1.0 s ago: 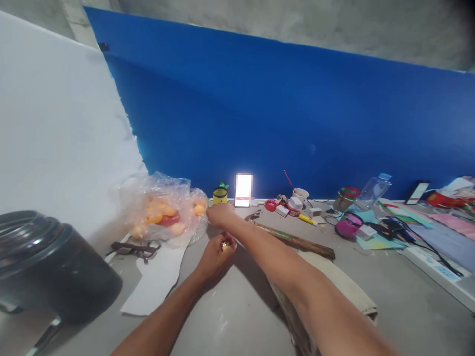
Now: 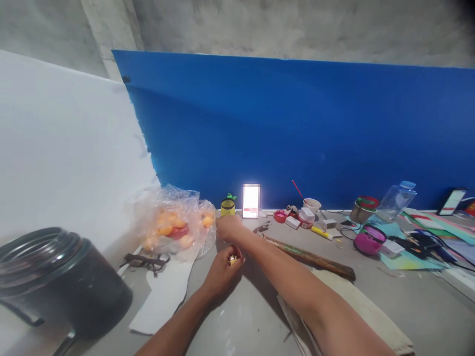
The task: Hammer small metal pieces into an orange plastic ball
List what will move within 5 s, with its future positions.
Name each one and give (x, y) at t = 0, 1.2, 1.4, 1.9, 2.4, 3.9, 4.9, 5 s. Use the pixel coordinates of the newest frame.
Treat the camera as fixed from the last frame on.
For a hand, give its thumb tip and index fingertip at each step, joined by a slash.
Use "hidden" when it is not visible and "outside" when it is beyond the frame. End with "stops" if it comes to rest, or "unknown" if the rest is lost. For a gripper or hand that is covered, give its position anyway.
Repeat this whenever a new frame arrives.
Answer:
orange ball studded with metal tacks: (233, 260) (234, 248) (233, 248) (236, 252) stops
small metal tack: hidden hidden (245, 241) (243, 243) (242, 248) (241, 253) (239, 250) hidden
left hand: (240, 259)/(240, 262) (240, 253)/(236, 240) (240, 254)/(237, 242) (242, 257)/(240, 245) (243, 256)/(240, 244) (241, 261)/(243, 253) (245, 259)/(242, 249) (245, 259)/(243, 248)
right hand: (221, 234)/(219, 228) (247, 235)/(249, 239) (249, 239)/(246, 242) (247, 243)/(245, 245) (244, 251)/(243, 251) (239, 258)/(244, 259) (236, 251)/(243, 254) (240, 245)/(244, 254)

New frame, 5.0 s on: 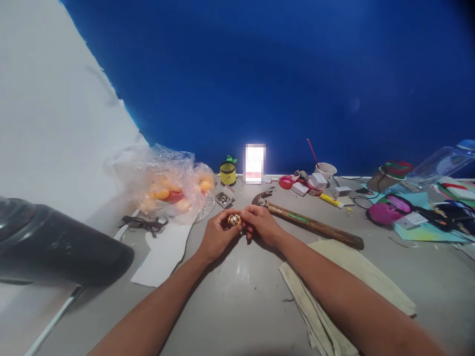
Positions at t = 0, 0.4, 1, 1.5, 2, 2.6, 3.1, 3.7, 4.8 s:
orange ball studded with metal tacks: (235, 221) (231, 220) (228, 214) (225, 215) (226, 216) (227, 217) stops
claw hammer with wooden handle: (305, 222) (305, 222) (304, 222) (297, 218) (289, 212) (288, 213) (291, 213) (293, 216) (300, 218)
left hand: (243, 226)/(241, 214) (234, 219)/(236, 216) (232, 219)/(230, 208) (233, 220)/(229, 208) (235, 221)/(231, 212) stops
right hand: (237, 212)/(242, 220) (245, 205)/(251, 214) (263, 210)/(268, 204) (259, 210)/(260, 205) (251, 206)/(251, 206) (250, 205)/(252, 206) (249, 205)/(251, 205) (249, 206)/(251, 206) (260, 208)/(261, 203)

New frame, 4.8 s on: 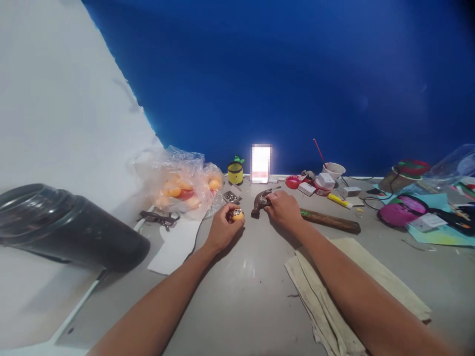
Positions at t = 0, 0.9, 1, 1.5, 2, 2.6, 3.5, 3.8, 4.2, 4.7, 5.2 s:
orange ball studded with metal tacks: (237, 216) hidden hidden hidden hidden hidden (266, 235) (259, 227) (251, 218) (242, 208) (244, 209)
folded beige cloth: (349, 295) (349, 295) (349, 295) (349, 295) (349, 295) (349, 295) (349, 295) (342, 302) (343, 327) (336, 315) (336, 315)
left hand: (243, 220)/(240, 210) (230, 200)/(231, 200) (232, 200)/(233, 198) (234, 200)/(233, 197) (229, 196)/(231, 198) (236, 190)/(234, 194) (279, 242)/(279, 248) (349, 335)/(336, 295) (327, 334)/(320, 319) (250, 209)/(245, 199) (251, 214)/(246, 202)
right hand: (267, 206)/(268, 202) (258, 204)/(256, 205) (259, 203)/(257, 205) (258, 204)/(256, 206) (258, 204)/(255, 203) (255, 204)/(253, 204) (260, 189)/(261, 192) (292, 149)/(296, 149) (257, 177)/(261, 179) (259, 205)/(259, 205) (260, 204)/(259, 204)

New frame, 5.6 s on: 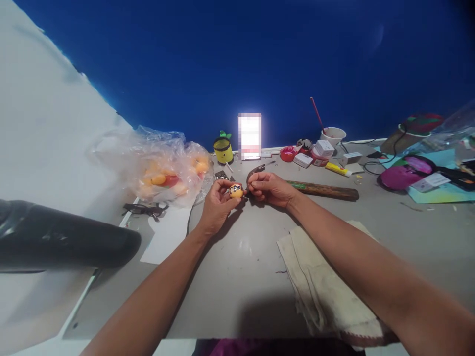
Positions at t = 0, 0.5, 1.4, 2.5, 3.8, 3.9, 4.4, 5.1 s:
small metal tack: (249, 185) (249, 186) (248, 185) (247, 186) (245, 189) (244, 189) (244, 191) (243, 193)
left hand: (244, 197)/(233, 187) (244, 197)/(233, 186) (235, 187)/(236, 182) (237, 193)/(236, 182) (245, 200)/(240, 186) stops
right hand: (251, 186)/(251, 184) (250, 187)/(251, 186) (250, 186)/(251, 185) (249, 186)/(250, 185) (245, 191)/(247, 190) (243, 191)/(245, 190) (243, 194)/(245, 193) (241, 199)/(246, 195)

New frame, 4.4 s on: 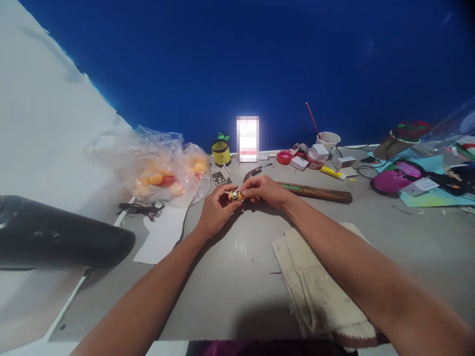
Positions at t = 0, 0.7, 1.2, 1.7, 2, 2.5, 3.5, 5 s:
orange ball studded with metal tacks: (235, 196) (234, 197) (233, 196) (234, 195) (235, 194) (233, 193) (225, 194) (225, 194)
claw hammer with wooden handle: (298, 190) (298, 190) (298, 190) (298, 190) (298, 190) (298, 190) (287, 182) (299, 187)
left hand: (243, 202)/(238, 189) (242, 203)/(237, 192) (240, 202)/(236, 192) (242, 201)/(235, 189) (242, 200)/(234, 187) (240, 197)/(234, 186) (234, 200)/(230, 188) (231, 202)/(227, 189)
right hand: (239, 195)/(241, 194) (237, 199)/(242, 196) (235, 200)/(241, 196) (236, 198)/(240, 194) (238, 191)/(242, 192) (243, 179)/(250, 182) (245, 178)/(247, 173) (255, 180)/(255, 173)

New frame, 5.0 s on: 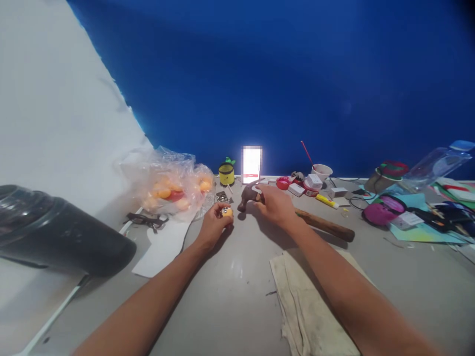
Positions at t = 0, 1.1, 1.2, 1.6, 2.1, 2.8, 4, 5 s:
right hand: (256, 202)/(256, 195) (252, 200)/(252, 197) (252, 200)/(252, 197) (251, 201)/(250, 199) (251, 201)/(249, 199) (231, 211)/(230, 210) (232, 217)/(235, 217) (240, 213)/(242, 209)

